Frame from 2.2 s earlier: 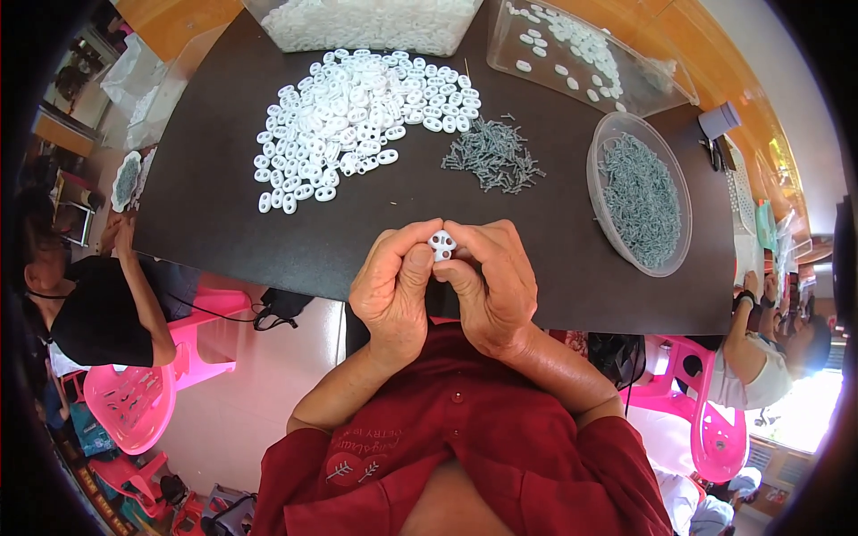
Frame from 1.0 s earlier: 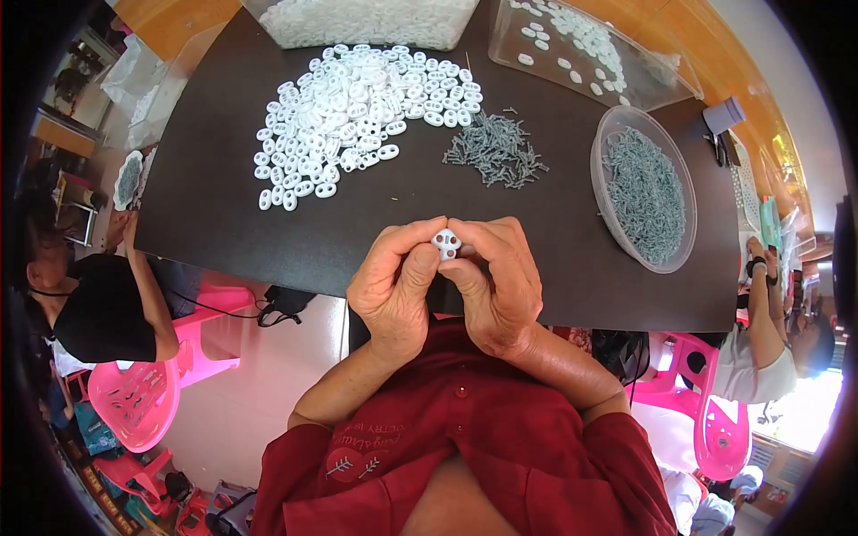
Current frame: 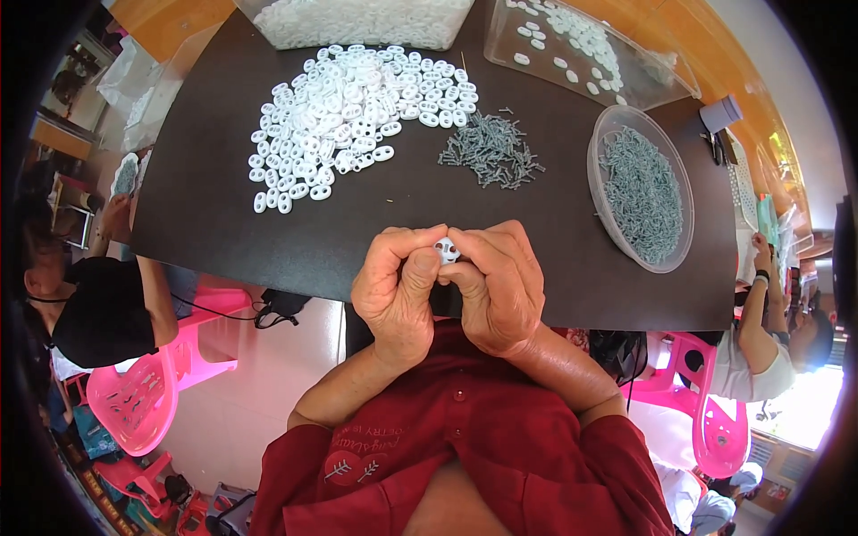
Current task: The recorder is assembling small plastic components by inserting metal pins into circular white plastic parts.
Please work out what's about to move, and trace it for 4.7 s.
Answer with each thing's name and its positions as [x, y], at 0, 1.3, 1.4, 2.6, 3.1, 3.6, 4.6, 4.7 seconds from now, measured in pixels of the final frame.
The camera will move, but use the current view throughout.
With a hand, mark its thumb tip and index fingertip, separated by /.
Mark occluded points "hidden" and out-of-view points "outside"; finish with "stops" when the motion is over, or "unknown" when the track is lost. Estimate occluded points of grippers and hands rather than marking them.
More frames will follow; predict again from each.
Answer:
small white plastic insert: hidden hidden hidden hidden [471, 229] [474, 247] [462, 239] [458, 239]
left hand: [434, 251]/[440, 229] [359, 185]/[360, 173] [355, 182]/[356, 170] [375, 182]/[381, 178] [455, 238]/[454, 233] [478, 256]/[472, 241] [464, 243]/[464, 236] [461, 243]/[461, 238]
right hand: [447, 258]/[458, 232] [616, 42]/[617, 21] [596, 53]/[596, 32] [566, 180]/[562, 167] [493, 229]/[485, 222] [494, 253]/[481, 254] [511, 108]/[514, 108] [513, 113]/[515, 114]

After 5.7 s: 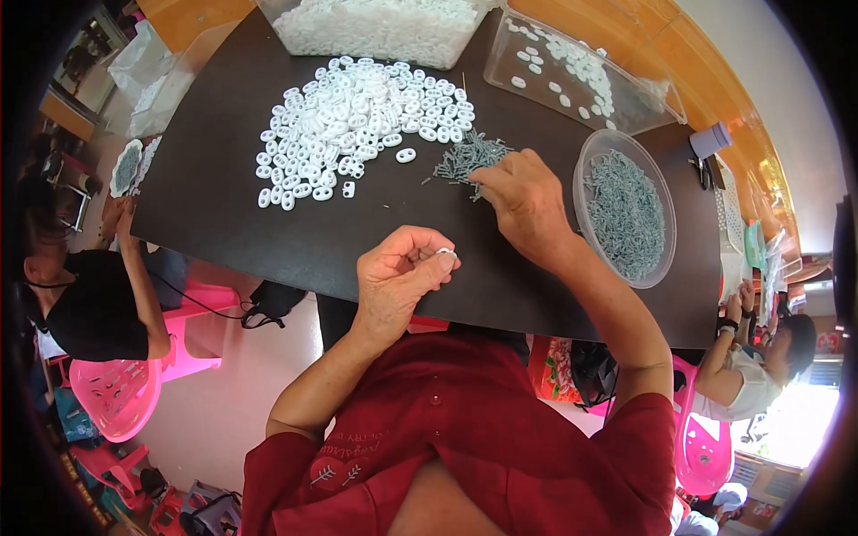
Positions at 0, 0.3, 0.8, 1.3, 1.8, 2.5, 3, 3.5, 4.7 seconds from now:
small white plastic insert: [446, 252] [441, 254] [445, 254] [440, 246] [447, 246] [446, 253] [433, 241] [428, 242] [389, 222]
small gray metal pin: hidden hidden hidden hidden [458, 250] [455, 251] [440, 238] [434, 239] [399, 216]
left hand: [449, 257]/[450, 245] [442, 258]/[441, 249] [445, 260]/[444, 249] [441, 248]/[440, 240] [449, 249]/[452, 238] [449, 257]/[450, 249] [433, 245]/[436, 231] [429, 244]/[429, 232] [389, 227]/[393, 213]
right hand: [487, 189]/[480, 182] [449, 171]/[443, 164] [419, 164]/[417, 156] [450, 182]/[456, 178] [469, 250]/[468, 238] [459, 254]/[460, 244] [448, 242]/[443, 228] [442, 240]/[439, 226] [414, 151]/[412, 142]

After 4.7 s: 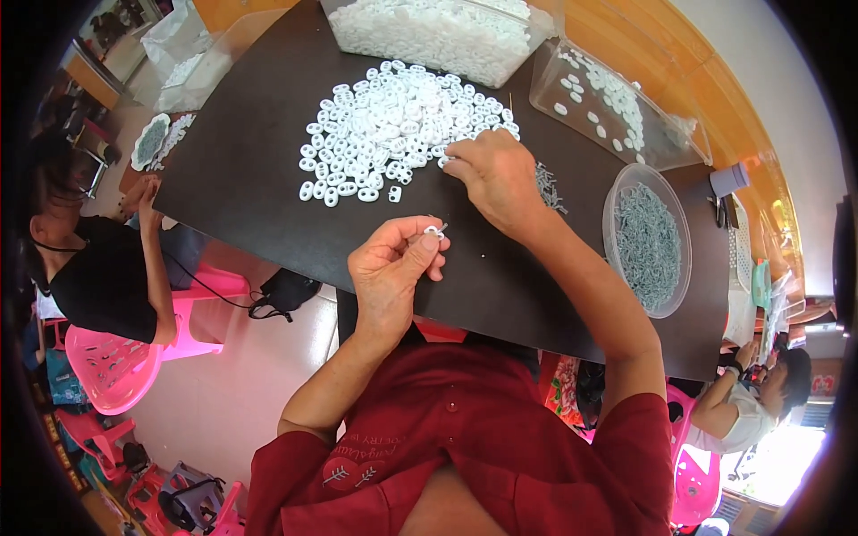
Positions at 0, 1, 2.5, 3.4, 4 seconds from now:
small white plastic insert: [433, 232] [454, 243] [448, 244] [464, 247] [473, 260]
white oval two-hole plastic shell: [444, 161] [473, 222] [455, 236] [467, 237] [473, 248]
small gray metal pin: [444, 226] [461, 235] hidden hidden hidden
left hand: [434, 236]/[436, 223] [449, 242]/[452, 230] [447, 245]/[447, 230] [454, 243]/[456, 222] [463, 257]/[467, 231]
right hand: [459, 165]/[458, 156] [485, 221]/[475, 209] [469, 238]/[459, 226] [472, 256]/[472, 228] [476, 269]/[478, 238]

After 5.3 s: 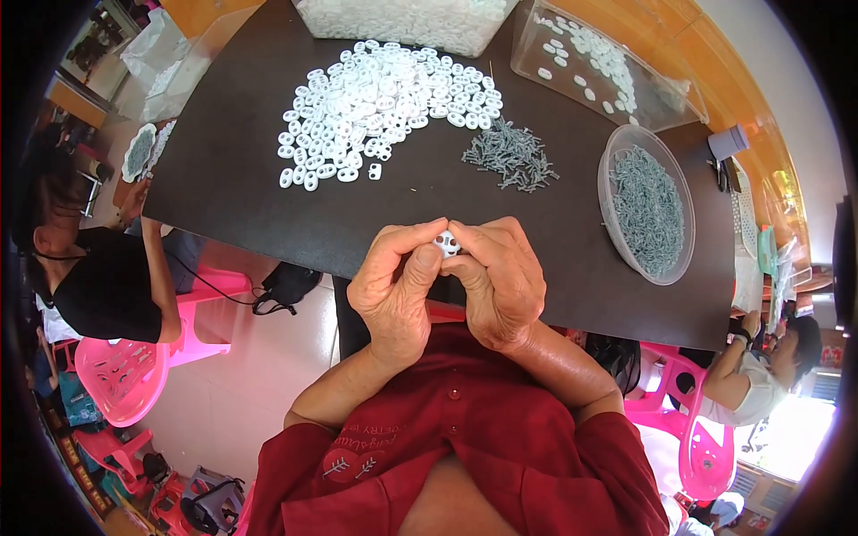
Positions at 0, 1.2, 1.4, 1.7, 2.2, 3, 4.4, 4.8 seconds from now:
white oval two-hole plastic shell: [446, 241] [450, 241] [470, 221] [643, 34] hidden hidden hidden hidden
small white plastic insert: [374, 172] [374, 172] [374, 172] [374, 172] [374, 172] hidden [460, 196] [455, 201]
left hand: [435, 249]/[441, 225] [433, 243]/[440, 222] [423, 215]/[427, 190] [364, 184]/[364, 177] [370, 191]/[388, 170] [410, 206]/[411, 196] [456, 196]/[462, 192] [452, 200]/[459, 198]
right hand: [440, 260]/[458, 225] [451, 244]/[457, 226] [495, 218]/[498, 207] [656, 43]/[659, 33] [635, 66]/[634, 51] [502, 170]/[497, 167] [480, 204]/[478, 191] [472, 213]/[475, 199]

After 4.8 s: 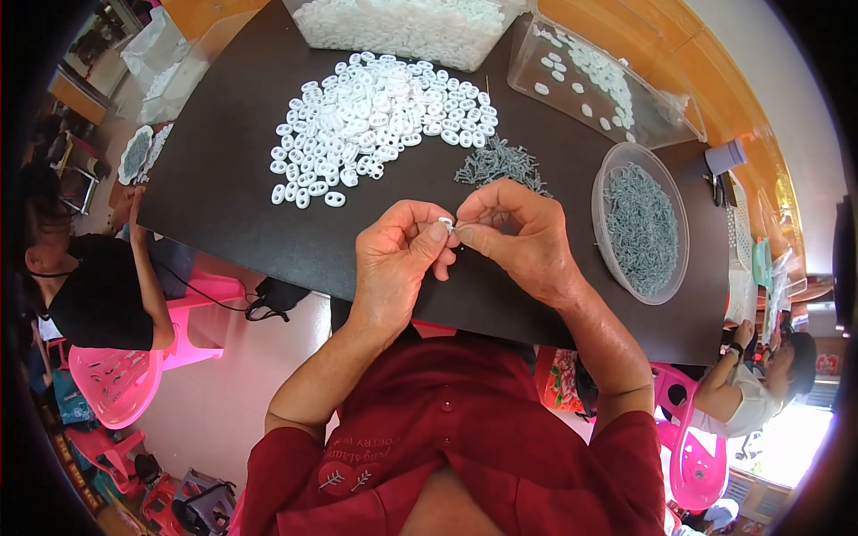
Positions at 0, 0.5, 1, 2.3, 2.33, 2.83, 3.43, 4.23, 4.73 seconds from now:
small white plastic insert: [445, 224] [439, 228] [432, 219] [380, 224] [382, 223] [431, 224] [431, 227] [440, 232] [443, 234]
small gray metal pin: [454, 228] [448, 229] [444, 221] [409, 219] [411, 219] [448, 223] [442, 225] hidden hidden
white oval two-hole plastic shell: hidden hidden hidden [404, 165] [411, 167] [454, 207] [451, 214] [449, 225] [448, 228]
left hand: [443, 221]/[450, 219] [442, 228]/[446, 225] [435, 219]/[439, 212] [396, 225]/[396, 212] [397, 225]/[397, 210] [433, 230]/[433, 215] [435, 231]/[434, 222] [444, 236]/[444, 208] [441, 238]/[440, 210]
right hand: [463, 234]/[466, 220] [452, 236]/[455, 223] [457, 228]/[453, 216] [409, 168]/[410, 158] [413, 172]/[414, 161] [467, 212]/[456, 194] [465, 218]/[455, 200] [466, 228]/[457, 219] [459, 245]/[451, 210]

